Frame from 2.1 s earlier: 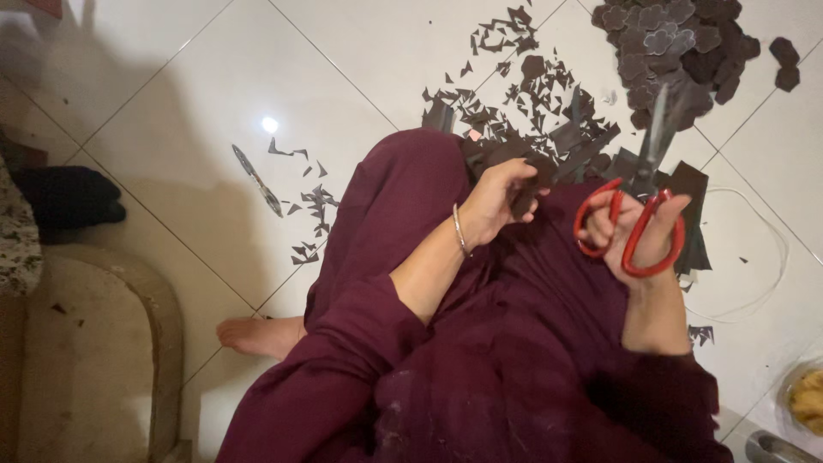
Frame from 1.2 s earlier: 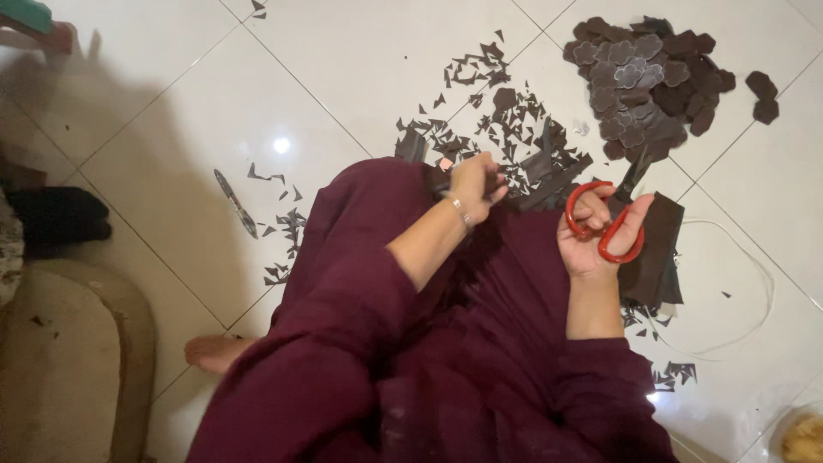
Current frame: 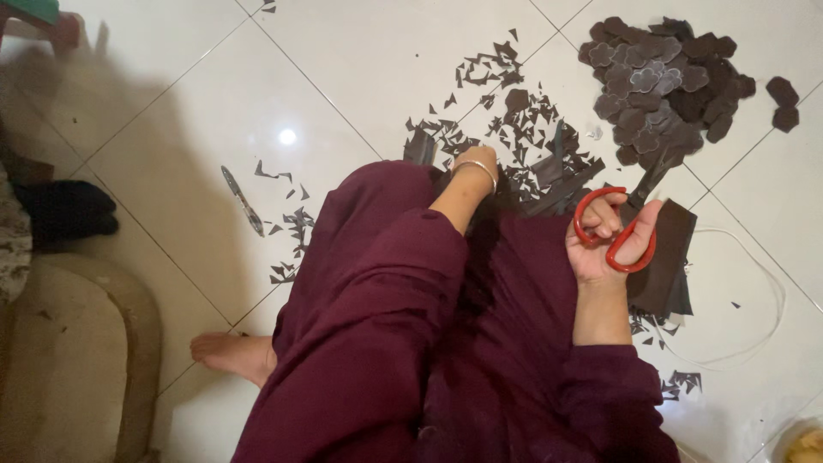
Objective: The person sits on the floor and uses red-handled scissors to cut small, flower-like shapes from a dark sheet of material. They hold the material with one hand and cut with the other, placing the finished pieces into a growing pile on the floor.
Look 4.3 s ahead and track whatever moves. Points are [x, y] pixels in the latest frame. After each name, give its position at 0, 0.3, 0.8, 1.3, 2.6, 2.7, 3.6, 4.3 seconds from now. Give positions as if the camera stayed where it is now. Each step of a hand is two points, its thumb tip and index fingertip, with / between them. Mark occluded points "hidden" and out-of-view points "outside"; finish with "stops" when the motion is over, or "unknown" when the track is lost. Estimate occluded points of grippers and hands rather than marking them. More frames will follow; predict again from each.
red-handled scissors: [633, 203] [636, 202] [640, 198] [633, 192] [621, 189] [613, 188] [537, 195] [533, 199]
dark material piece with flower outline: hidden [499, 182] [500, 166] [519, 190] [544, 184] [538, 188] [510, 123] [526, 145]
left hand: [486, 176]/[484, 164] [492, 157]/[504, 145] [502, 199]/[506, 189] [516, 176]/[525, 169] [527, 174]/[524, 159] [535, 188]/[525, 175] [512, 136]/[509, 131] [532, 156]/[526, 141]
right hand: [666, 203]/[622, 207] [666, 200]/[625, 205] [669, 196]/[627, 203] [655, 187]/[618, 197] [567, 202]/[581, 191] [559, 201]/[572, 188] [546, 222]/[503, 205] [540, 221]/[502, 206]

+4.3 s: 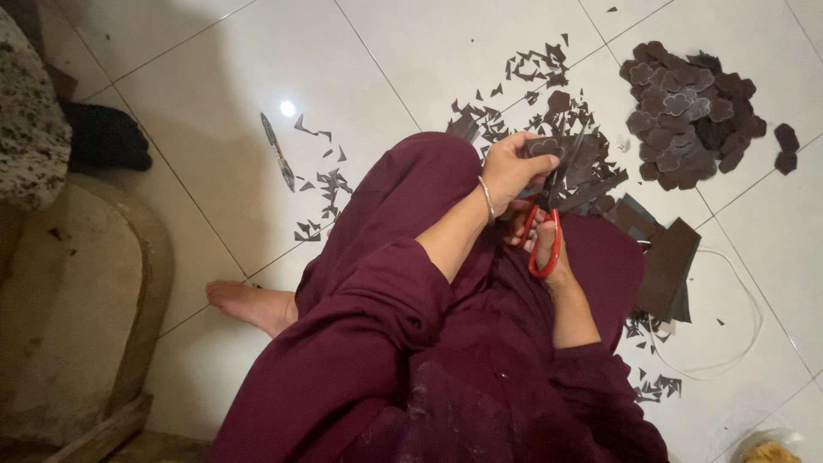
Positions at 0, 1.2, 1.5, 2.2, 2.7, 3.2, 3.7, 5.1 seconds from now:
dark material piece with flower outline: [550, 149] [551, 147] [551, 146] [550, 144] [547, 143] [538, 141] [532, 136] [527, 133]
left hand: [554, 160]/[551, 145] [554, 160]/[551, 142] [555, 159]/[554, 144] [553, 156]/[552, 143] [549, 155]/[549, 143] [545, 152]/[544, 145] [539, 148]/[538, 144] [539, 147]/[536, 130]
right hand: [554, 223]/[513, 205] [558, 227]/[514, 211] [555, 227]/[515, 211] [553, 227]/[516, 212] [551, 227]/[517, 215] [555, 225]/[518, 220] stops

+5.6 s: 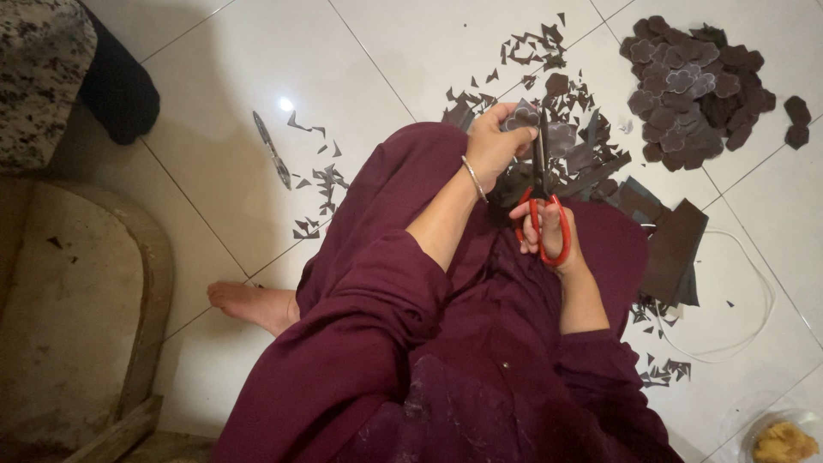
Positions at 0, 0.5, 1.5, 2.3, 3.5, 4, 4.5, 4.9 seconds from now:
dark material piece with flower outline: [521, 117] [519, 118] [523, 125] [532, 134] [537, 131] [542, 135] [541, 132] [537, 129]
left hand: [533, 133]/[533, 112] [530, 131]/[530, 112] [535, 142]/[535, 118] [536, 144]/[540, 133] [545, 144]/[541, 128] [551, 151]/[546, 135] [548, 147]/[547, 133] [543, 144]/[543, 130]
right hand: [559, 205]/[517, 215] [561, 206]/[516, 220] [576, 204]/[509, 218] [585, 200]/[514, 208] [548, 207]/[509, 198] [556, 211]/[509, 198] [559, 212]/[513, 204] [559, 208]/[516, 210]

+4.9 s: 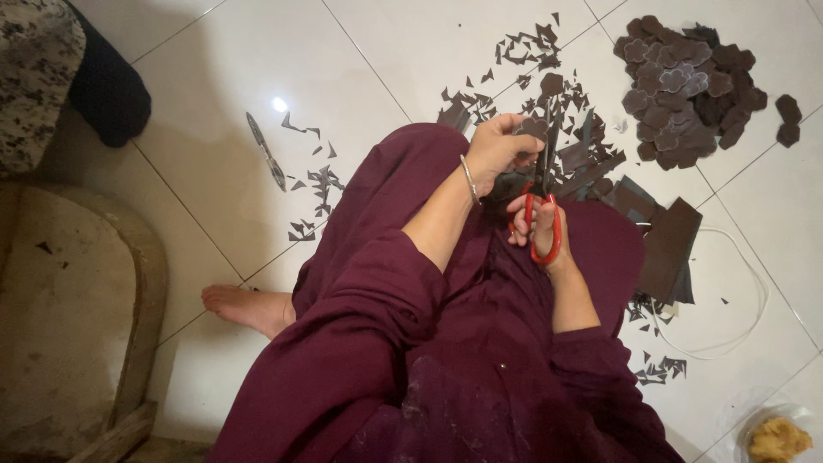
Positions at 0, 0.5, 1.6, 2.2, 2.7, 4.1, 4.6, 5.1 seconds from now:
left hand: [538, 143]/[538, 129] [534, 141]/[535, 129] [542, 139]/[535, 126] [541, 138]/[534, 127] [536, 134]/[530, 121] [533, 125]/[528, 118] [540, 145]/[538, 135] [538, 145]/[538, 137]
right hand: [555, 207]/[512, 210] [556, 206]/[515, 216] [556, 214]/[505, 195] [555, 211]/[510, 204] [558, 208]/[511, 210] [562, 208]/[506, 192] stops

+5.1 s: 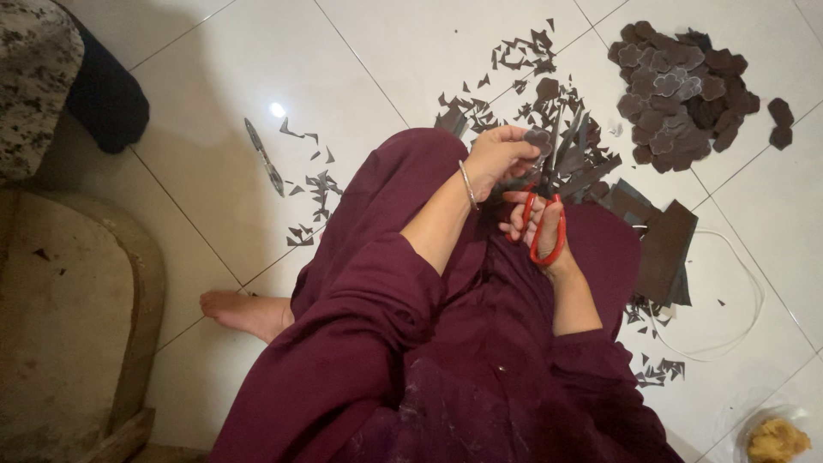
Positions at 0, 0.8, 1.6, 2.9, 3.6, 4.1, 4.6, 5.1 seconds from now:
red-handled scissors: [544, 188] [545, 187] [541, 190] [540, 192] [546, 220] stops
left hand: [535, 149]/[535, 141] [529, 132]/[539, 131] [539, 147]/[540, 123] [541, 149]/[539, 139] [540, 141]/[541, 134] [543, 142]/[544, 131] stops
right hand: [566, 206]/[506, 195] [564, 204]/[507, 198] [557, 213]/[504, 197] [560, 215]/[503, 197] [538, 238]/[523, 246] stops

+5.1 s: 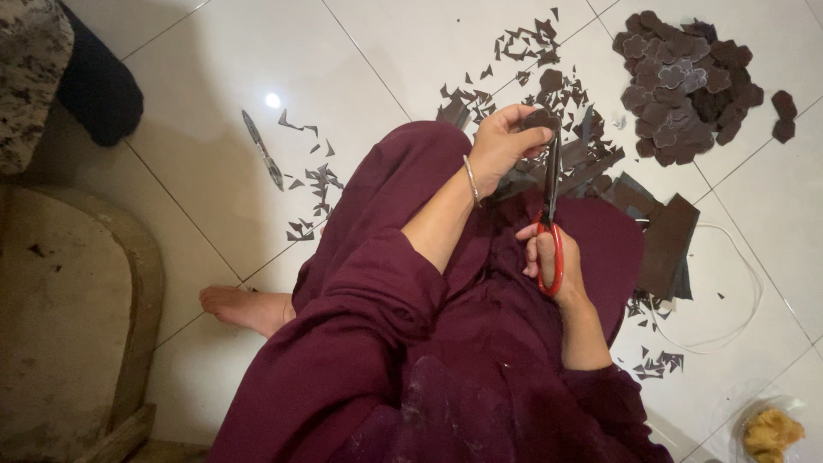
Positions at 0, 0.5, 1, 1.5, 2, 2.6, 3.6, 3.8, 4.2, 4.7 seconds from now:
red-handled scissors: [548, 213] [548, 215] [549, 215] [549, 216] [576, 220] [596, 245] [582, 247] [580, 247] [581, 243] [656, 213]
dark material piece with flower outline: [540, 121] [540, 121] [538, 120] [539, 121] [552, 151] [572, 189] [560, 194] [559, 194] [558, 193] [583, 218]
left hand: [548, 132]/[547, 120] [549, 130]/[548, 118] [546, 130]/[548, 118] [547, 133]/[547, 117] [559, 159]/[558, 144] [584, 201]/[577, 178] [571, 205]/[565, 187] [573, 203]/[565, 186] [571, 200]/[563, 184] [581, 227]/[579, 219]
right hand: [540, 229]/[522, 237] [538, 229]/[529, 245] [534, 225]/[533, 251] [530, 227]/[534, 251] [582, 248]/[542, 224] [625, 294]/[551, 251] [609, 299]/[545, 269] [615, 299]/[551, 281] [612, 289]/[551, 279] [603, 236]/[597, 232]

